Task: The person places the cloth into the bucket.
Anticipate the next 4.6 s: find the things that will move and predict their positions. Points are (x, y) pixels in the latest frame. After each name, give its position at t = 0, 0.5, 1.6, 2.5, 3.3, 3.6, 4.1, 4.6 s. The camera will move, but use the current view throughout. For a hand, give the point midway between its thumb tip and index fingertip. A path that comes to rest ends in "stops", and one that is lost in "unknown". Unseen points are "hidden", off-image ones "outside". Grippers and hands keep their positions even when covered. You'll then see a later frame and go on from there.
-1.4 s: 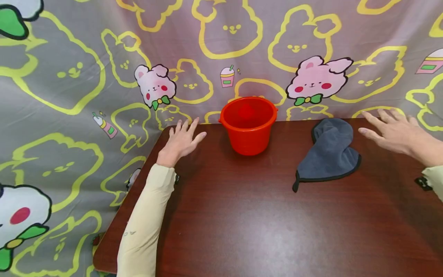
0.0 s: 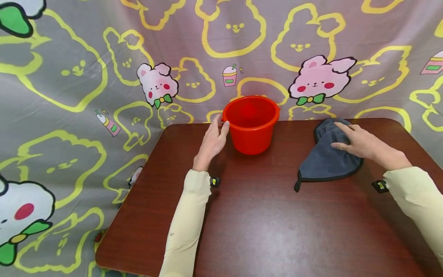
dark blue-gray cloth: (332, 152) (332, 152) (326, 156) (328, 125) (327, 93) (324, 83) (318, 72) (305, 75)
right hand: (333, 134) (334, 138) (331, 148) (344, 117) (343, 85) (339, 75) (332, 63) (312, 71)

